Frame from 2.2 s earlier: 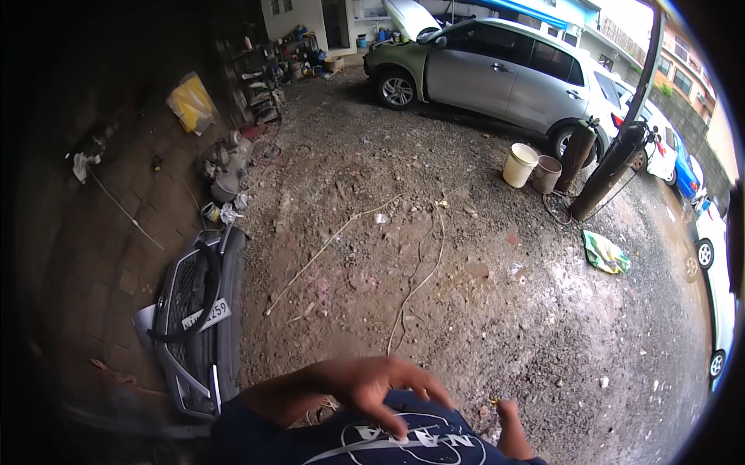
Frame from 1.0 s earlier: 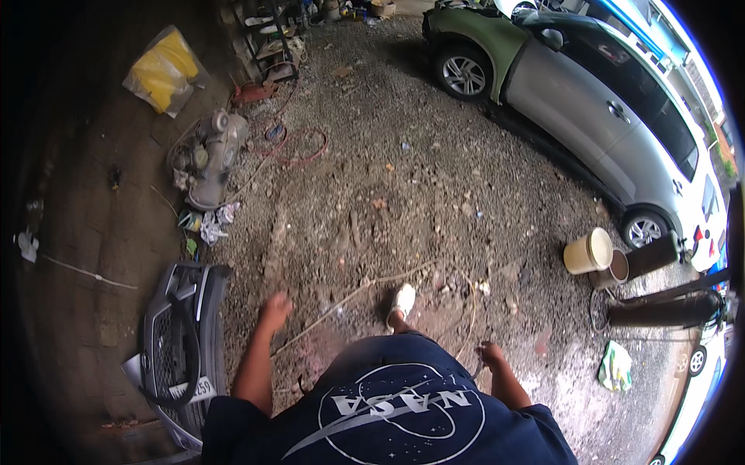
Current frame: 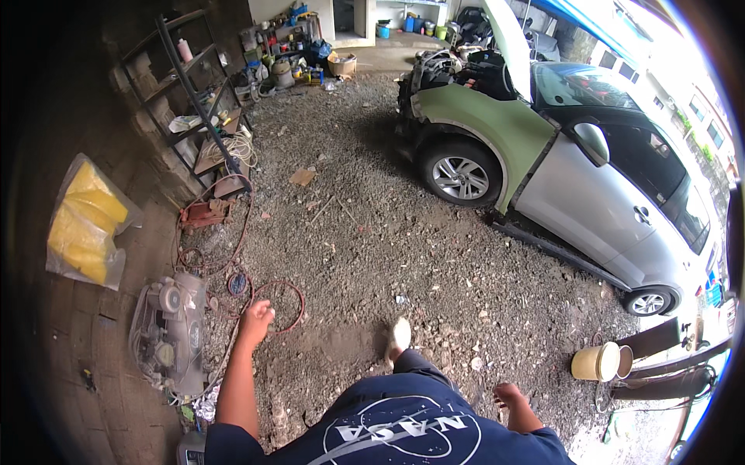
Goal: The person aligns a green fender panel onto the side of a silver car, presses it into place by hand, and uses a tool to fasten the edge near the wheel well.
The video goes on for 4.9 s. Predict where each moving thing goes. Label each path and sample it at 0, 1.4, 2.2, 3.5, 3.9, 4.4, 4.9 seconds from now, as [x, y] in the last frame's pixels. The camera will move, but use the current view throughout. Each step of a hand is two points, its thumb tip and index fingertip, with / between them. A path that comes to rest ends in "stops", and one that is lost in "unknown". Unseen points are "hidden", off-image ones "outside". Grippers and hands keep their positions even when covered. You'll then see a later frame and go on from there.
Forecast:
small thin hand tool: [501, 408] hidden [429, 82] hidden hidden hidden hidden
left hand: [273, 311]/[268, 303] [284, 112]/[284, 115] [338, 60]/[338, 62] [344, 78]/[343, 81] [340, 80]/[341, 82] [343, 80]/[342, 83] [346, 79]/[344, 82]
right hand: [492, 390]/[491, 391] [419, 161]/[421, 167] [432, 79]/[437, 84] [524, 88]/[525, 90] [526, 89]/[527, 90] stops

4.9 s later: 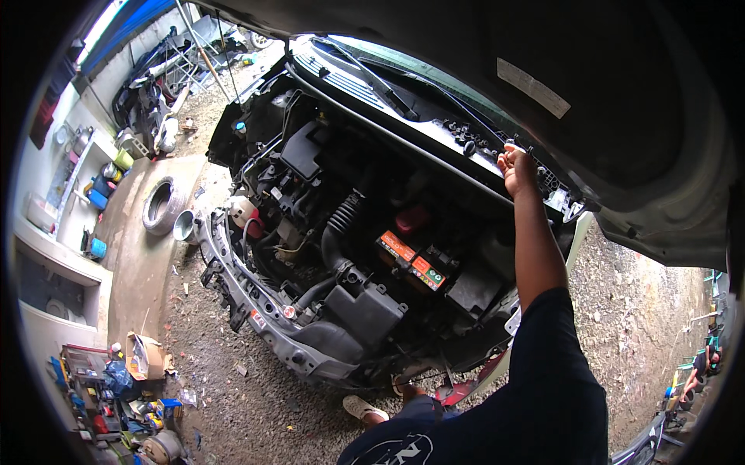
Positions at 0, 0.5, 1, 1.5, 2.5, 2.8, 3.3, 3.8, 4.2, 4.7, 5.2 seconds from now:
handful of small dark bolts: [462, 133] [462, 133] [462, 133] [462, 133] [462, 133] [484, 138] hidden hidden hidden [484, 129] hidden
right hand: [505, 153]/[502, 144] [500, 158]/[494, 155] [509, 141]/[508, 140] [479, 146]/[477, 138] [480, 146]/[480, 142] [484, 124]/[480, 126] [465, 133]/[474, 134] [462, 120]/[460, 115] [464, 128]/[462, 128] [489, 114]/[488, 119] [478, 139]/[474, 133]

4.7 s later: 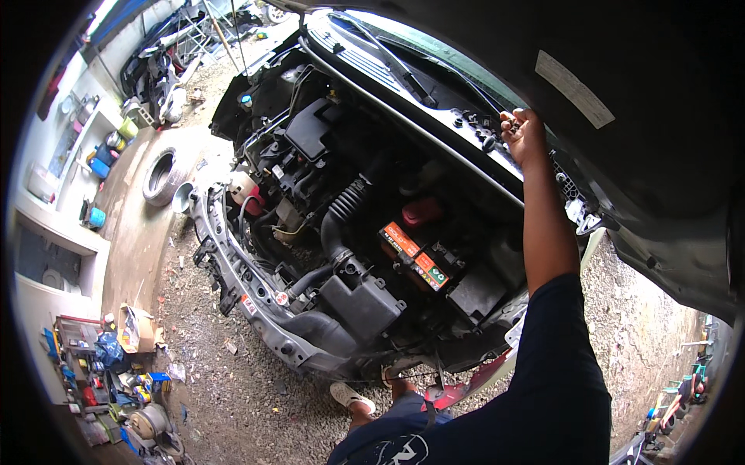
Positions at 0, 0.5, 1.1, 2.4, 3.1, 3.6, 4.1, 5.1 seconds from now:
green fender panel: [592, 249] [592, 249] [592, 249] [592, 249] [592, 249] [598, 273] [585, 262] [570, 267]
handful of small dark bolts: [513, 126] hidden hidden outside [624, 411] [636, 347] hidden hidden
left hand: outside [287, 464]/[283, 460] outside/[286, 463] [350, 450]/[345, 439] [552, 378]/[549, 361] [569, 277]/[553, 256] [555, 258]/[543, 264] [579, 271]/[550, 266]
right hand: [516, 109]/[514, 114] [501, 134]/[497, 126] [480, 130]/[478, 129] [502, 457]/[504, 453] [618, 395]/[618, 393] [626, 337]/[625, 334] [600, 298]/[599, 297] [536, 297]/[540, 298]

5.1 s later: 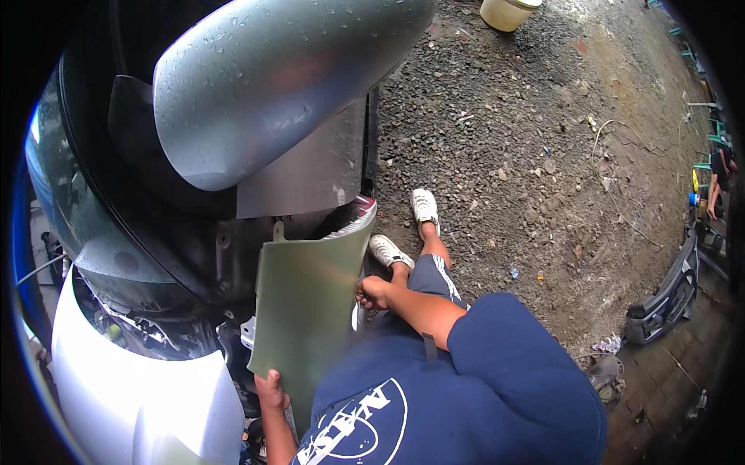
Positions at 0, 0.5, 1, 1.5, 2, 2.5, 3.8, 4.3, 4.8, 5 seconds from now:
green fender panel: [307, 312] [317, 317] [306, 309] [306, 307] [309, 295] [310, 291] [331, 274] [339, 283] [334, 293] [328, 299]
left hand: [273, 372]/[269, 348] [279, 378]/[276, 351] [277, 369]/[272, 346] [279, 370]/[276, 348] [272, 358]/[274, 341] [272, 353]/[277, 345] [285, 328]/[289, 317] [288, 326]/[281, 315] [289, 323]/[294, 325] [282, 328]/[292, 329]
right hand: [355, 291]/[357, 293] [358, 282]/[365, 290] [350, 274]/[355, 283] [351, 276]/[356, 283] [349, 271]/[353, 278] [368, 258]/[365, 260] [270, 317]/[269, 304] [238, 312]/[236, 308] [242, 314]/[241, 304] [241, 311]/[239, 303]

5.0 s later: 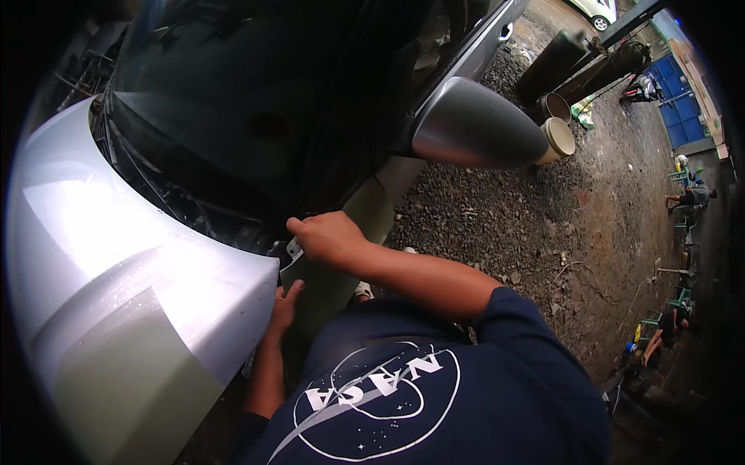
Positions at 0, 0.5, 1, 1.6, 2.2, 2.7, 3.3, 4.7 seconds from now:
green fender panel: [322, 287] [326, 287] [330, 279] [332, 280] [340, 240] [331, 243] [324, 262] [322, 265]
left hand: [299, 282]/[298, 290] [300, 282]/[295, 286] [307, 283]/[292, 275] [305, 283]/[291, 282] [284, 285]/[283, 300] [275, 286]/[273, 297] [277, 289]/[278, 290] [272, 288]/[275, 289]
right hand: [302, 241]/[304, 234] [306, 241]/[308, 231] [307, 239]/[309, 231] [309, 237]/[308, 231] [298, 244]/[299, 240] [290, 247]/[291, 242] [377, 186]/[377, 184] [413, 274]/[412, 277]

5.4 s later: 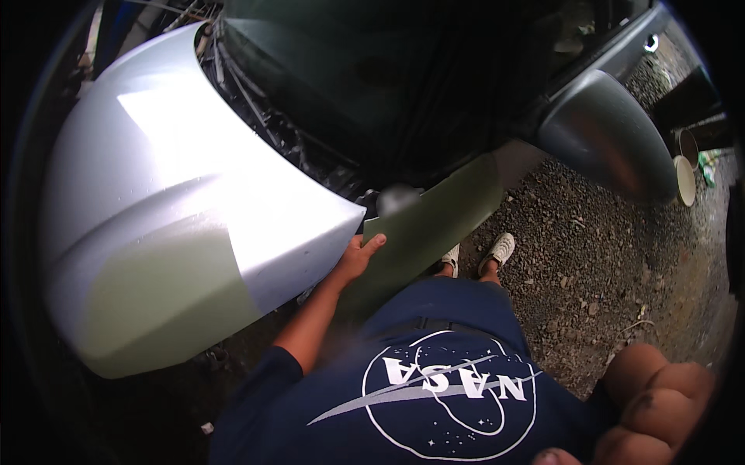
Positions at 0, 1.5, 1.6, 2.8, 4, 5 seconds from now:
left hand: [382, 238]/[383, 244] [393, 237]/[381, 215] [392, 237]/[380, 215] [396, 237]/[388, 223] [393, 235]/[389, 220] [392, 219]/[379, 232]
right hand: outside [412, 192]/[416, 188] [413, 192]/[417, 188] [411, 187]/[416, 180] [421, 187]/[430, 184] [404, 196]/[405, 192]

